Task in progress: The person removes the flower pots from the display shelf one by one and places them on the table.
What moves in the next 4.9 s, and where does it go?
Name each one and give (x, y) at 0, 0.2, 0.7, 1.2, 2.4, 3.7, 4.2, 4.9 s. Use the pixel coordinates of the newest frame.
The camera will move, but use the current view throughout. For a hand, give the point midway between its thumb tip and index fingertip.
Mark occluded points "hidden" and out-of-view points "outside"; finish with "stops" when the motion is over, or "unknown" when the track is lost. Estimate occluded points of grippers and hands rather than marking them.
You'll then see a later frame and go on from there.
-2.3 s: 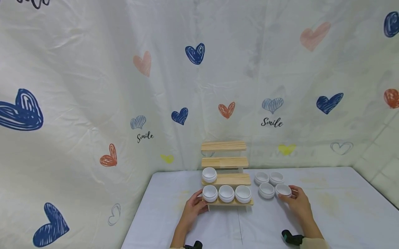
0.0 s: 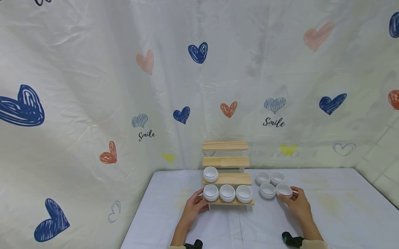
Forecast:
right hand: (292, 192) (294, 192) (299, 188) (272, 180) (225, 170) (217, 173) stops

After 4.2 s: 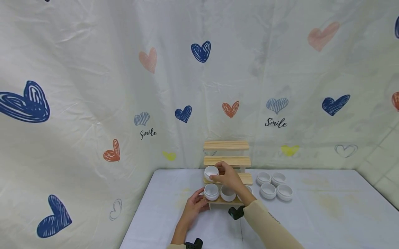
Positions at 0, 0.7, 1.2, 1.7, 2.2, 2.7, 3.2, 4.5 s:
small white flower pot: (211, 173) (211, 173) (212, 174) (212, 174) (213, 174) (214, 172) (217, 171) (234, 176)
right hand: (218, 173) (218, 173) (219, 173) (219, 173) (218, 173) (220, 171) (222, 170) (239, 176)

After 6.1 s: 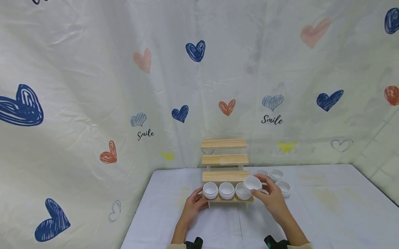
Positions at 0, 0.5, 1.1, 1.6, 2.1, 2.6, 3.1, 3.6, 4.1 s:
small white flower pot: (252, 184) (259, 185) (262, 187) (265, 189) (267, 193) (269, 196) (270, 198) stops
right hand: (258, 183) (264, 184) (267, 185) (270, 187) (273, 192) (275, 194) (276, 198) stops

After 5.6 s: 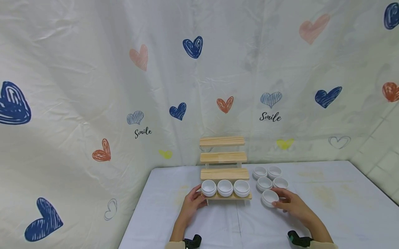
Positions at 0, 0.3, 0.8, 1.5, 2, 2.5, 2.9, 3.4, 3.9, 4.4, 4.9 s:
right hand: (277, 197) (277, 197) (280, 195) (274, 186) (263, 186) (257, 189) (252, 189) (248, 187) stops

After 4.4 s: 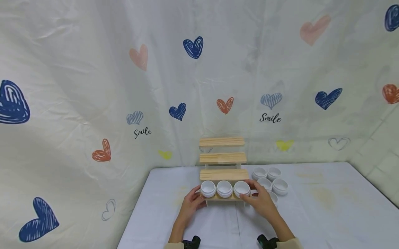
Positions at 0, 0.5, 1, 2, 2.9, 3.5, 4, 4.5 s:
small white flower pot: (242, 190) (243, 189) (246, 190) (248, 190) (249, 190) (249, 190) (258, 186) (267, 185)
right hand: (247, 188) (249, 189) (251, 189) (254, 190) (254, 189) (255, 189) (263, 186) (273, 184)

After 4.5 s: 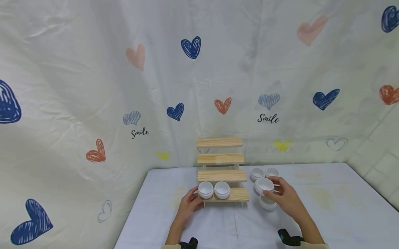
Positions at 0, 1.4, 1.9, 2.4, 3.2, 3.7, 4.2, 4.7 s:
small white flower pot: (265, 186) (283, 190) (285, 193) (286, 196) (285, 200) stops
right hand: (271, 185) (289, 188) (291, 192) (292, 195) (292, 200) stops

